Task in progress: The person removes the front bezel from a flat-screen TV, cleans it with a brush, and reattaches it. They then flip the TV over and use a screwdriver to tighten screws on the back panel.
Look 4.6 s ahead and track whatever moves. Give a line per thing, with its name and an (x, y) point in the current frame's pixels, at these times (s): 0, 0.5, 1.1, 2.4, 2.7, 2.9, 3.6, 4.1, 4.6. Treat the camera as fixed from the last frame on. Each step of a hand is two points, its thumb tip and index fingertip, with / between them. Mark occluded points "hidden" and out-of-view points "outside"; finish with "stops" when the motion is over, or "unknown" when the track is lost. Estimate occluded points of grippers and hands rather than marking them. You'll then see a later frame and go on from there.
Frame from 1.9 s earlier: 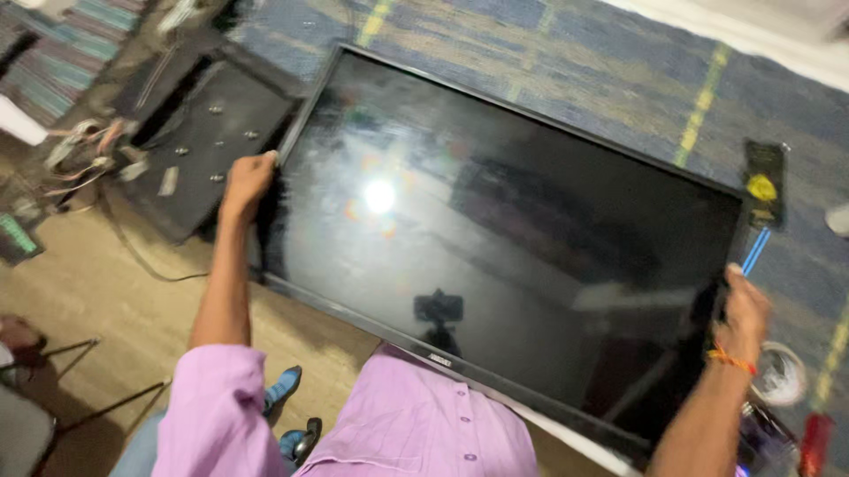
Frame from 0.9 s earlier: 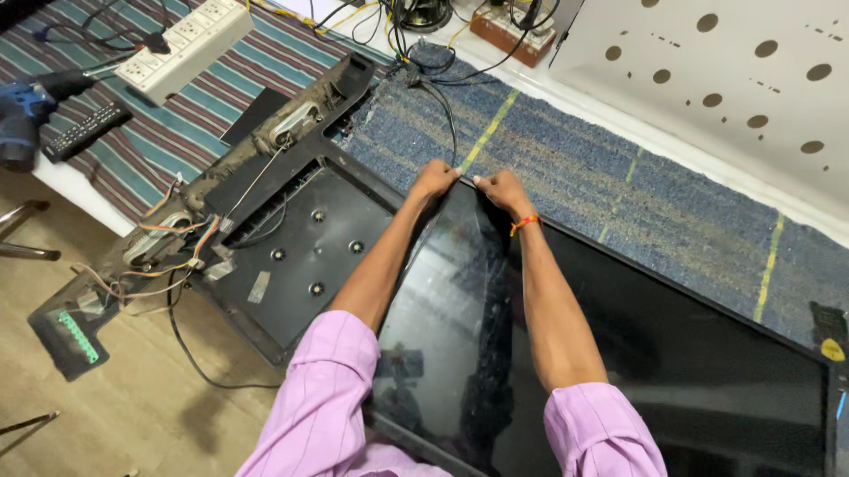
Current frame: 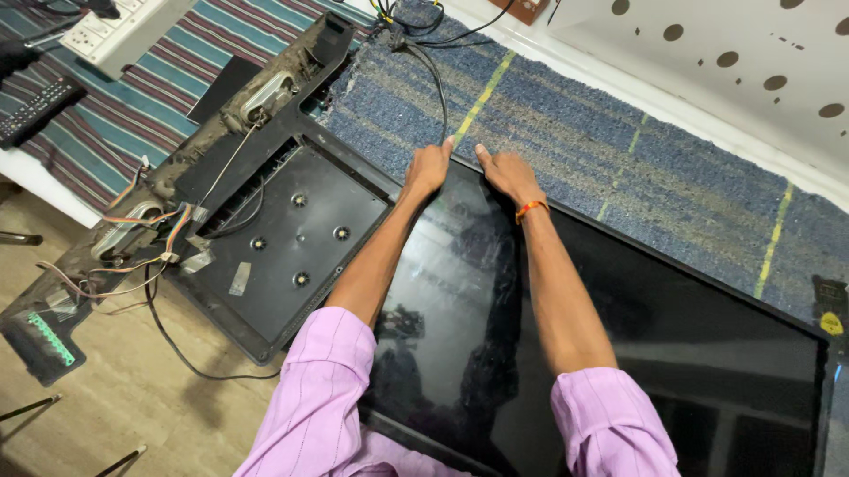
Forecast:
black flat-screen TV: (577, 355) (584, 368) (582, 368) (576, 334) (566, 323) (570, 327) (552, 335) (548, 341) (534, 333)
left hand: (459, 125)/(446, 151) (457, 129)/(442, 157) (551, 166)/(513, 173) (584, 278)/(576, 252) (497, 435)/(495, 412) outside outside outside outside
right hand: (469, 141)/(491, 171) (537, 172)/(552, 207) (588, 195)/(596, 223) (648, 233)/(655, 247) (652, 229)/(657, 256) (658, 237)/(660, 250) (664, 236)/(667, 250) (696, 249)/(687, 265) (738, 269)/(733, 287)

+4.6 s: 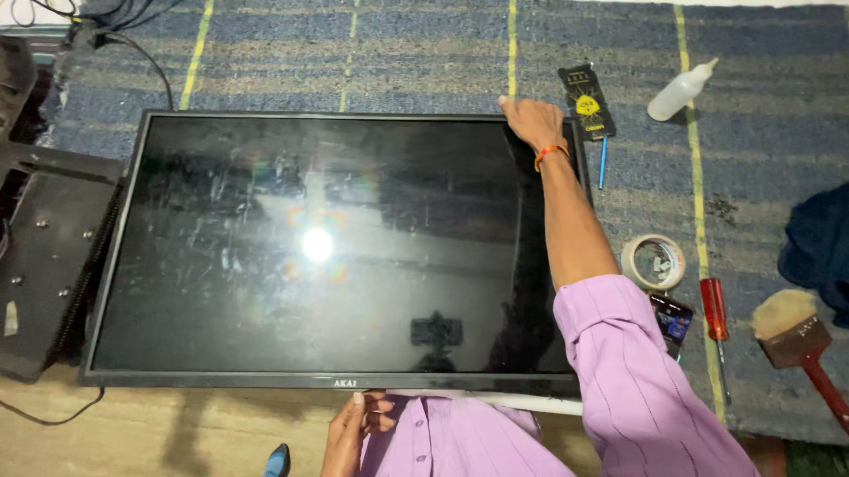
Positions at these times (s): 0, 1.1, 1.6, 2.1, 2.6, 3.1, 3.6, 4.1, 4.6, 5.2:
left hand: (356, 398)/(380, 398) (504, 104)/(485, 112) (513, 107)/(485, 113) (501, 119)/(488, 114) (509, 121)/(491, 121) (512, 121)/(495, 124) (563, 103)/(527, 121) (554, 104)/(521, 121) (525, 103)/(490, 122) (508, 107)/(478, 121)
right hand: (493, 92)/(515, 113) (480, 111)/(494, 124) (473, 114)/(487, 126) (504, 122)/(507, 112) (497, 121)/(501, 124) (503, 108)/(504, 111) (573, 99)/(566, 127) (580, 117)/(572, 149) (582, 152)/(576, 178) (582, 204)/(587, 217)

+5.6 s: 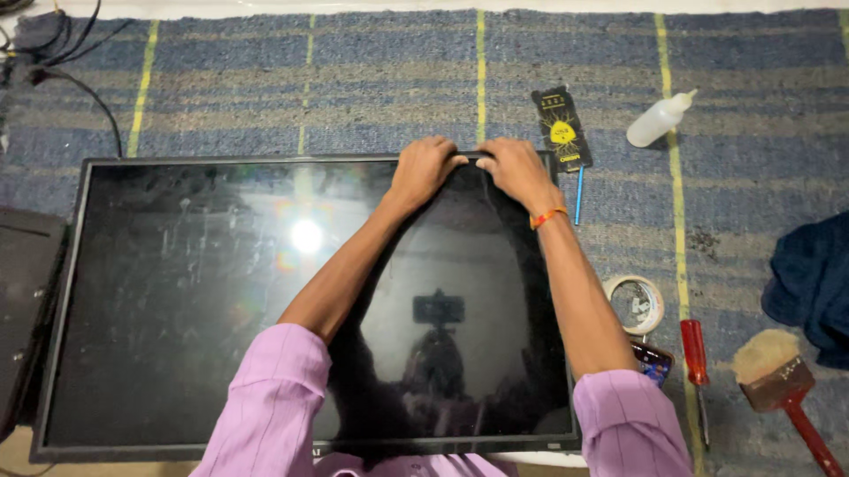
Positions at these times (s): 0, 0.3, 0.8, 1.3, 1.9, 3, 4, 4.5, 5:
left hand: (470, 159)/(452, 154) (472, 151)/(456, 153) (484, 158)/(467, 155) (463, 130)/(438, 143) (455, 132)/(436, 145) (460, 157)/(447, 151) (450, 153)/(441, 149) stops
right hand: (480, 161)/(482, 146) (481, 157)/(480, 148) (466, 159)/(465, 158) (443, 150)/(473, 157) (441, 147)/(473, 155) (462, 160)/(462, 150) (461, 143)/(455, 139) (448, 146)/(454, 149) (445, 156)/(445, 150)

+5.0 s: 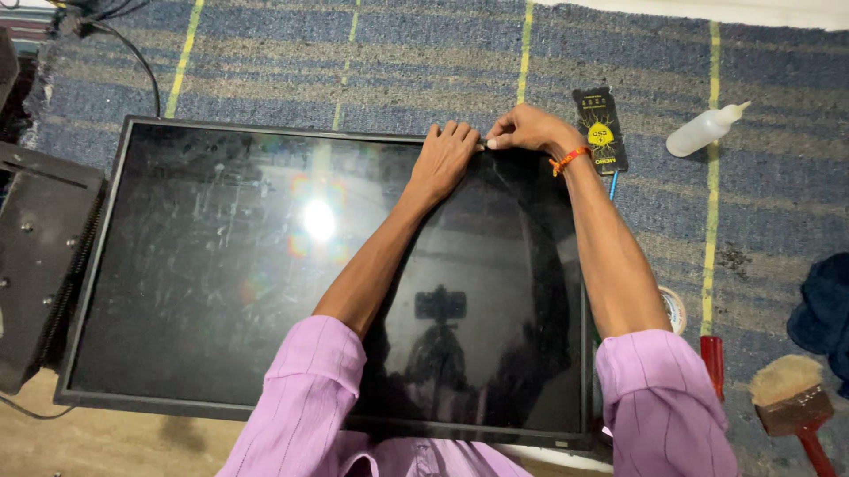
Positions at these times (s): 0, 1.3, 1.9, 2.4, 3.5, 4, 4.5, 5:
black flat-screen TV: (341, 274) (337, 276) (336, 275) (336, 274) (329, 276) (351, 277) (356, 268) (380, 258)
left hand: (483, 144)/(476, 138) (474, 149)/(476, 139) (471, 146)/(475, 138) (488, 145)/(481, 140) (487, 120)/(458, 136) (439, 108)/(416, 119) (398, 98)/(374, 124) (320, 89)/(308, 115)
right hand: (480, 146)/(480, 141) (480, 150)/(479, 140) (471, 155)/(471, 148) (488, 141)/(486, 141) (482, 118)/(491, 143) (484, 123)/(506, 147) (489, 118)/(508, 138) (489, 107)/(504, 113)

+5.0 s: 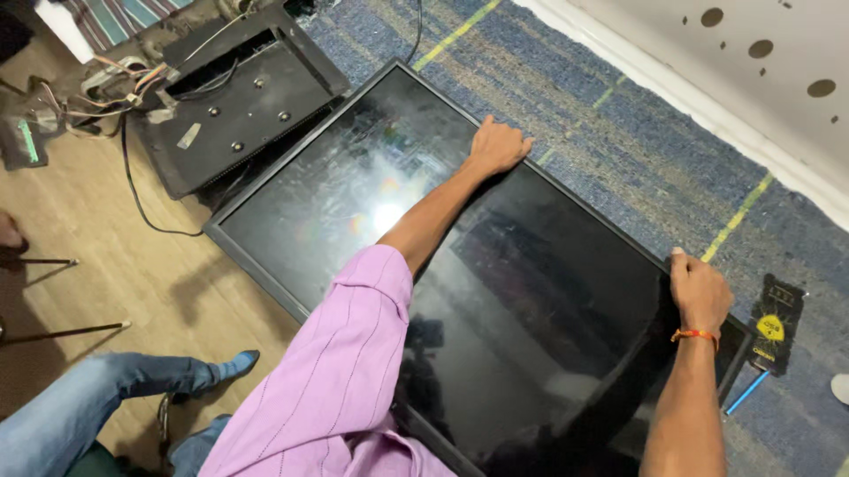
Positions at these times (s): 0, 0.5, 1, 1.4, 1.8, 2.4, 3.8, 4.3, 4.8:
black flat-screen TV: (484, 294) (492, 279) (496, 282) (499, 263) (499, 251) (489, 265) (442, 261) (454, 275) (477, 284)
left hand: (554, 135)/(520, 145) (472, 71)/(450, 85) (406, 84)/(402, 83) (308, 157)/(311, 183) (320, 166)/(313, 198) (280, 207)/(274, 236) (260, 152)/(248, 176) (238, 168)/(222, 193) (243, 172)/(227, 183)
right hand: (675, 241)/(678, 252) (692, 243)/(695, 259) (544, 156)/(557, 175) (454, 85)/(468, 110) (453, 82)/(471, 107) (458, 93)/(474, 94) (689, 435)/(666, 459) outside outside

